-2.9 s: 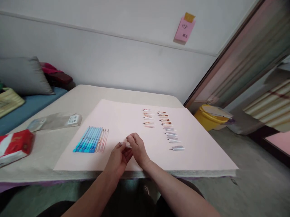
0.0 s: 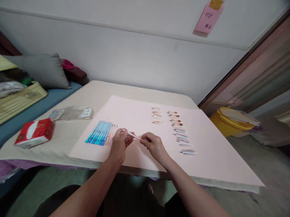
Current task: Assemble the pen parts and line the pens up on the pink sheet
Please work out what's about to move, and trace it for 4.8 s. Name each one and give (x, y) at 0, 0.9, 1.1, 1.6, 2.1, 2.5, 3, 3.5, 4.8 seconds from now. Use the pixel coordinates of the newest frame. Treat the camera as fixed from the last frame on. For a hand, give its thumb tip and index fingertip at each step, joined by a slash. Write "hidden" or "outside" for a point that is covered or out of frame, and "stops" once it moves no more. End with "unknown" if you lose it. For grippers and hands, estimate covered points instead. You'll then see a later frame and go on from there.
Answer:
pink pen top: (142, 140) (138, 139) (136, 139) (135, 140) (136, 139) (136, 139) (136, 139) (136, 138) (131, 142)
left hand: (129, 130)/(128, 132) (129, 129)/(129, 130) (129, 129)/(127, 130) (127, 130)/(125, 126) (125, 127)/(123, 124) (126, 128)/(122, 124) (128, 130)/(123, 124) (127, 129)/(124, 125) (126, 130)/(119, 124)
right hand: (141, 141)/(142, 141) (139, 137)/(140, 141) (137, 139)/(138, 143) (137, 138)/(136, 142) (137, 138)/(138, 143) (137, 138)/(138, 143) (137, 138)/(138, 143) (137, 138)/(138, 143) (133, 144)/(132, 147)

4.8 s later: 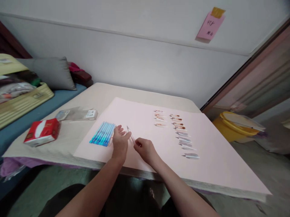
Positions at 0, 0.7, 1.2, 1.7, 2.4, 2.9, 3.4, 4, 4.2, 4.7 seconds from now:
clear pink pen barrel: (131, 135) (120, 135) (115, 135) (122, 133) stops
pink pen top: (135, 143) (124, 144) (118, 144) stops
clear pink pen barrel: (160, 126) (160, 126) (160, 126) (160, 126) (159, 125) (158, 127) (143, 141) stops
pink pen top: (159, 125) (159, 125) (159, 125) (159, 125) (159, 123) (158, 126) (142, 139) (143, 139) (143, 138) (143, 136)
left hand: (130, 131)/(123, 125) (145, 149)/(149, 145) (146, 149)/(150, 146) (145, 148)/(148, 145) (152, 151)/(152, 150) (153, 149)/(152, 150) (143, 152)/(140, 148) stops

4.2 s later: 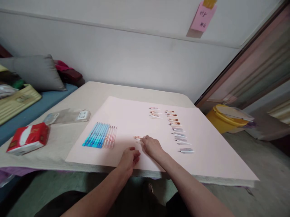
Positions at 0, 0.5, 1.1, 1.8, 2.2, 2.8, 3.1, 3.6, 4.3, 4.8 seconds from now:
clear pink pen barrel: (139, 140) (140, 139) (130, 145) (121, 134) (120, 135) (124, 137) (127, 139) (123, 137) (120, 135) (120, 135)
thin pen refill: (139, 139) (139, 137) (141, 137) (135, 138) (135, 139) (133, 141) (133, 143) hidden hidden hidden
left hand: (139, 151)/(135, 147) (139, 150)/(135, 147) (134, 144)/(133, 145) (123, 134)/(122, 134) (122, 133)/(121, 134) (129, 135)/(128, 136) (132, 138)/(131, 139) (125, 134)/(123, 136) (119, 131)/(117, 132) (121, 132)/(119, 133)
right hand: (145, 143)/(143, 142) (144, 142)/(143, 141) (145, 140)/(145, 141) (144, 141)/(144, 143) (144, 142)/(144, 144) (139, 144)/(139, 147) (137, 145)/(138, 148) (144, 134)/(143, 137) (139, 140)/(139, 141) (139, 140)/(139, 142)

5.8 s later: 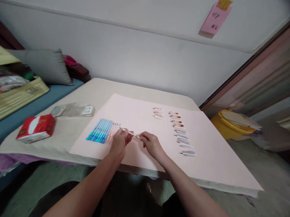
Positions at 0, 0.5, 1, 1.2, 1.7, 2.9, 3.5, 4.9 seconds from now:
left hand: (130, 129)/(129, 131) (131, 129)/(130, 130) (130, 129)/(130, 130) (130, 128)/(129, 130) (127, 127)/(125, 127) (125, 126)/(121, 123) stops
right hand: (141, 137)/(139, 140) (141, 137)/(140, 136) (140, 138)/(139, 137) (140, 139)/(140, 139) (139, 139)/(139, 141) (137, 136)/(137, 141) (138, 135)/(138, 141) (137, 138)/(133, 140)

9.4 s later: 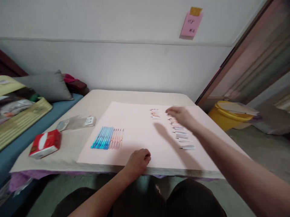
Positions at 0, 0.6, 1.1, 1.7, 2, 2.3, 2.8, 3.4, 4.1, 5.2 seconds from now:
clear pink pen barrel: (156, 117) (156, 117) (156, 118) (148, 132) (145, 140) (146, 142) (146, 142) (142, 144) (135, 144) (129, 139)
pink pen top: (155, 115) (157, 116) (157, 117) (148, 131) (147, 138) (148, 137) (149, 134) stops
thin pen refill: hidden hidden (154, 119) (146, 130) (143, 138) (144, 138) (144, 138) (144, 138) (145, 139) (140, 141)
left hand: (149, 157)/(151, 158) (148, 154)/(151, 155) (148, 153)/(151, 153) (151, 159)/(153, 160) (150, 163)/(151, 163) (149, 164)/(150, 162) (151, 156)/(151, 157) (140, 147)/(139, 147) (137, 143)/(136, 142) (130, 136)/(129, 136)
right hand: (166, 113)/(165, 111) (159, 118)/(158, 116) (159, 118)/(158, 118) (150, 133)/(149, 133) (147, 141)/(147, 139) (152, 139)/(153, 140) (154, 135)/(154, 135) (147, 146)/(147, 145) (152, 142)/(151, 142) (148, 142)/(148, 146)

